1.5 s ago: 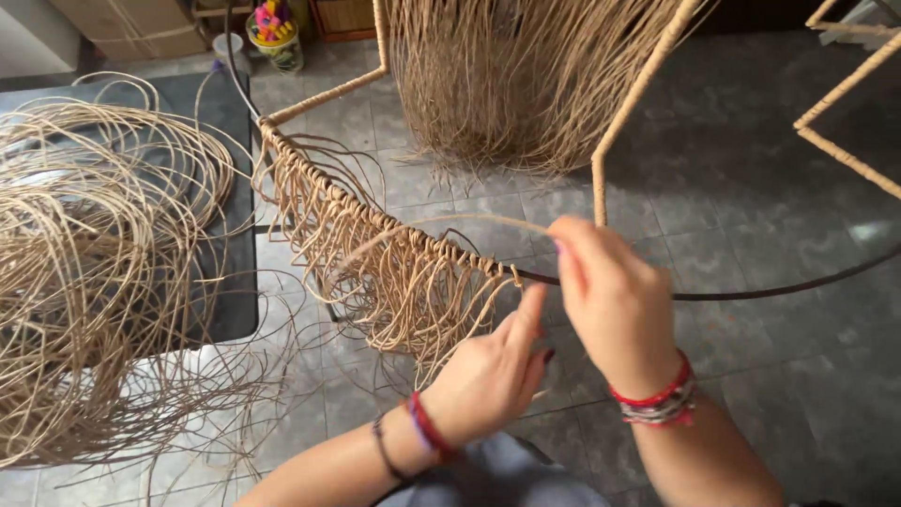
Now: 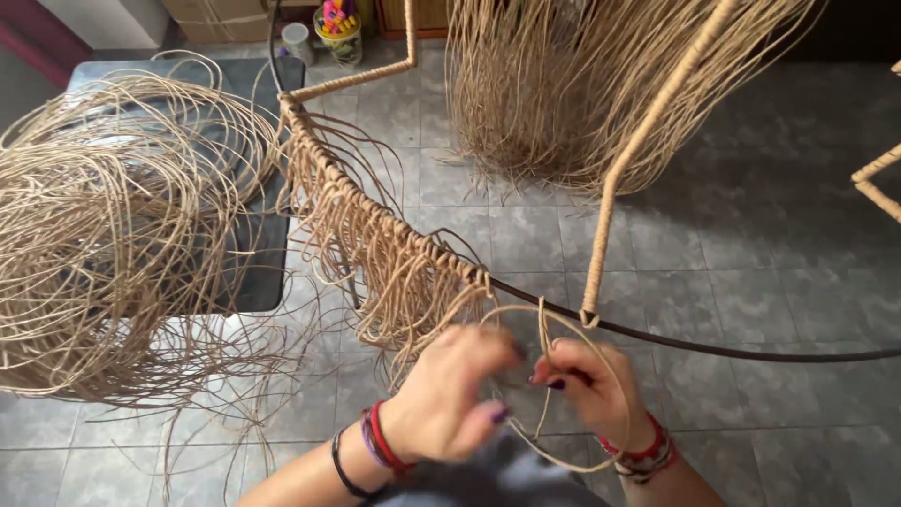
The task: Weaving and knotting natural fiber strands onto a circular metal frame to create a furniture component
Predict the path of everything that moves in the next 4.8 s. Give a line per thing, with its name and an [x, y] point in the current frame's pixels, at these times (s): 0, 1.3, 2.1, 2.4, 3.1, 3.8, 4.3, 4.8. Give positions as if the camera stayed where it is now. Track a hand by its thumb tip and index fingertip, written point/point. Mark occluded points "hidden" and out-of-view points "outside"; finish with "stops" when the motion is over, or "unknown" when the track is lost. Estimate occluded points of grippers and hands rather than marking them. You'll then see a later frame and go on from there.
tan fiber strand: [542, 317] [438, 359] [419, 336] [386, 189] [435, 318] [514, 328] [538, 299] hidden
left hand: [492, 396]/[508, 352] [350, 287]/[342, 246] [384, 292]/[437, 291] [386, 189]/[386, 253] [333, 206]/[372, 259] [512, 414]/[506, 405] [474, 418]/[508, 410] [259, 396]/[274, 379]
right hand: [549, 375]/[539, 381] [485, 342]/[475, 341] [475, 345]/[481, 315] [476, 336]/[481, 340] [464, 344]/[455, 344] [492, 329]/[490, 320] [539, 386]/[531, 374] [286, 414]/[266, 399]

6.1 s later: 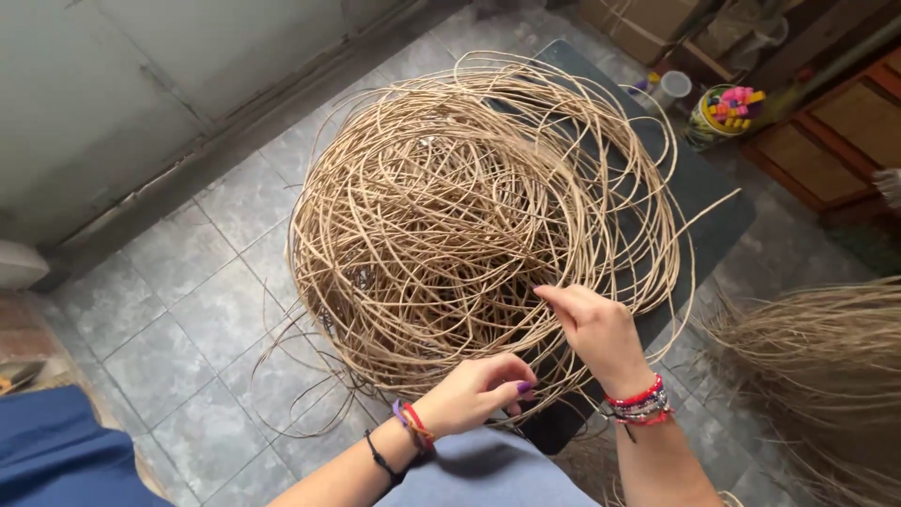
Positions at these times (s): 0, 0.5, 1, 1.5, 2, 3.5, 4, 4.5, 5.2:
tan fiber strand: [542, 292] [565, 323] [585, 351] [589, 310] [591, 311] [591, 318] [603, 339] [619, 325] [587, 293]
left hand: [523, 386]/[532, 386] [540, 333]/[587, 311] [528, 222]/[548, 234] [587, 285]/[601, 312] [576, 263]/[610, 265] [539, 216]/[589, 227] [553, 290]/[574, 266] [574, 316]/[607, 301] [547, 267]/[533, 268]
right hand: [553, 303]/[538, 287] [574, 338]/[559, 333] [642, 374]/[635, 333] [580, 339]/[581, 315] [617, 336]/[595, 315] [634, 376]/[616, 366] [642, 371]/[621, 373] [587, 304]/[569, 307] [642, 323]/[617, 323]

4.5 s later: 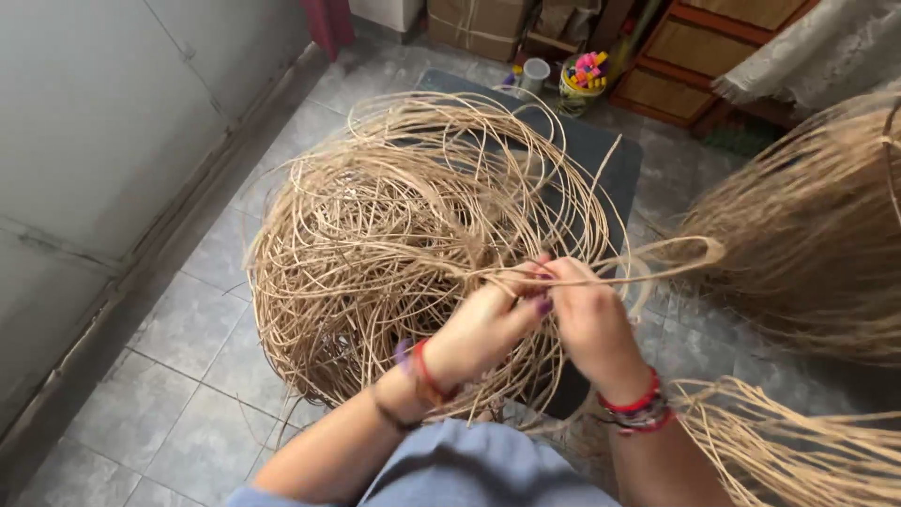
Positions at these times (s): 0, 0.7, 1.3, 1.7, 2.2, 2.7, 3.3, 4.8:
tan fiber strand: [577, 282] [541, 267] [461, 270] [458, 238] [529, 255] [592, 247] [616, 261] [617, 350]
left hand: [540, 290]/[559, 267] [501, 261]/[490, 267] [430, 248]/[430, 247] [453, 243]/[453, 246] [475, 279]/[471, 281] [529, 259]/[534, 259] [533, 291]/[512, 297] [574, 325]/[576, 334]
right hand: [545, 276]/[533, 286] [593, 272]/[575, 281] [503, 295]/[486, 280] [454, 289]/[448, 274] [586, 242]/[570, 253] [554, 259]/[537, 237] [573, 273]/[556, 257] [679, 371]/[655, 360]

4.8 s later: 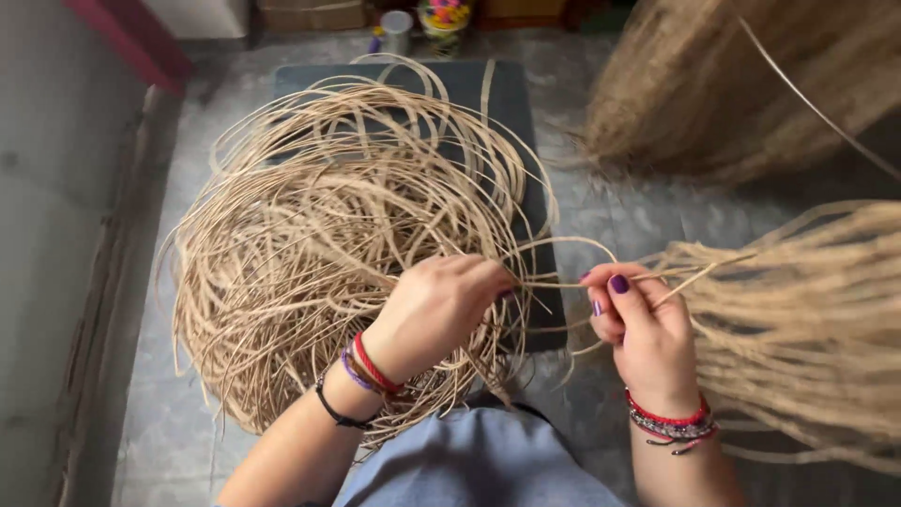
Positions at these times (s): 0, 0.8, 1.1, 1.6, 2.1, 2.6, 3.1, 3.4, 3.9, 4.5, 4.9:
tan fiber strand: [552, 284] outside outside outside outside outside outside outside outside outside outside
left hand: [500, 282]/[508, 288] outside outside outside outside outside outside outside outside outside outside
right hand: [615, 276]/[591, 276] outside/[713, 474] outside outside outside outside outside outside outside outside outside

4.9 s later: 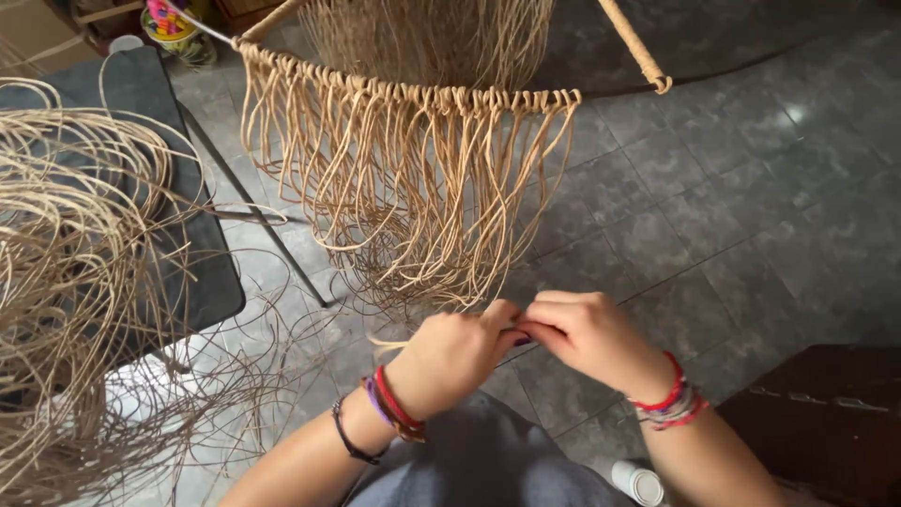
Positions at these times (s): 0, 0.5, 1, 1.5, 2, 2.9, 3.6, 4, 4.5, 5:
tan fiber strand: [518, 321] [536, 294] [596, 225] [621, 84] [575, 151] [587, 145] [567, 193] [559, 176] [497, 150] [486, 157]
circular metal frame with fiber fringe: [563, 99] [563, 99] [563, 99] [563, 99] [552, 155] [520, 115] [484, 57] stops
left hand: [508, 338]/[510, 321] [495, 278]/[495, 281] [566, 242]/[559, 248] [650, 199]/[639, 189] [600, 180]/[577, 162] [594, 122]/[575, 116] [512, 206]/[503, 202] [518, 139]/[531, 94] [459, 153]/[466, 145] [459, 180]/[489, 137]
right hand: [528, 322]/[527, 331] [592, 309]/[579, 314] [651, 212]/[645, 219] [683, 72]/[665, 66] [602, 130]/[601, 132] [606, 186]/[596, 182] [596, 176]/[589, 195] [559, 177]/[554, 195] [513, 173]/[510, 194] [512, 193]/[491, 198]

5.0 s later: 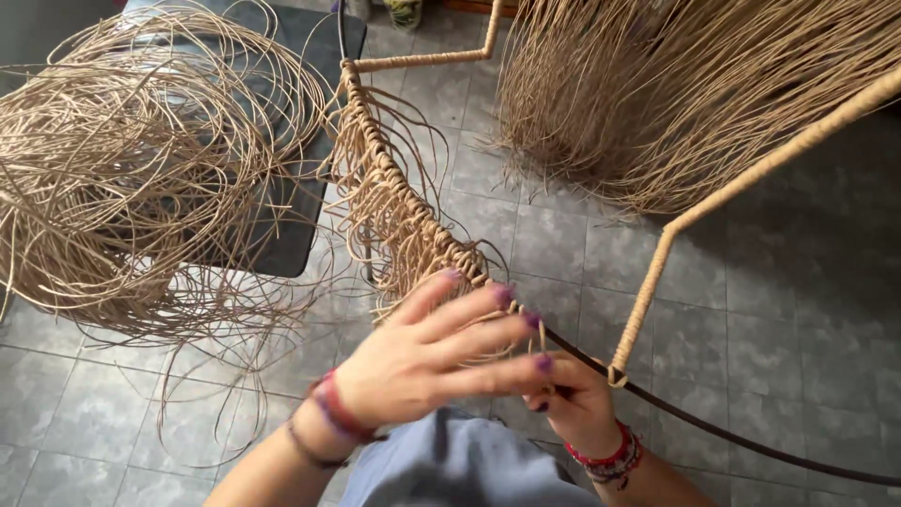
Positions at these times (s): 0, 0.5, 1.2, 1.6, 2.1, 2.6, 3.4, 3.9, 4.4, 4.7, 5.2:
tan fiber strand: [542, 345] [467, 247] [544, 345] [515, 384] [513, 391] [526, 390] [564, 322] hidden hidden hidden hidden
tan fiber strand: hidden hidden hidden hidden hidden hidden hidden hidden [196, 151] [215, 128] [153, 189]
circular metal frame with fiber fringe: [518, 310] [518, 310] [518, 310] [518, 310] [540, 351] [555, 316] [587, 303] [442, 199] stops
left hand: [489, 384]/[537, 372] [502, 275]/[488, 340] [469, 197]/[473, 274] [455, 461]/[461, 477] [445, 438]/[446, 466] [554, 361]/[554, 354] [553, 345]/[541, 341] [308, 375]/[317, 357] [120, 323]/[123, 313] [167, 257]/[192, 243] [192, 246]/[255, 258]
right hand: [541, 399]/[524, 382] [541, 400]/[551, 402] [544, 388]/[527, 372] [502, 422]/[504, 408] [563, 376]/[558, 365] [581, 349]/[579, 341] [611, 344]/[596, 314] [316, 371]/[301, 348] [223, 234]/[216, 190] [246, 185]/[226, 143] [196, 226]/[180, 225]

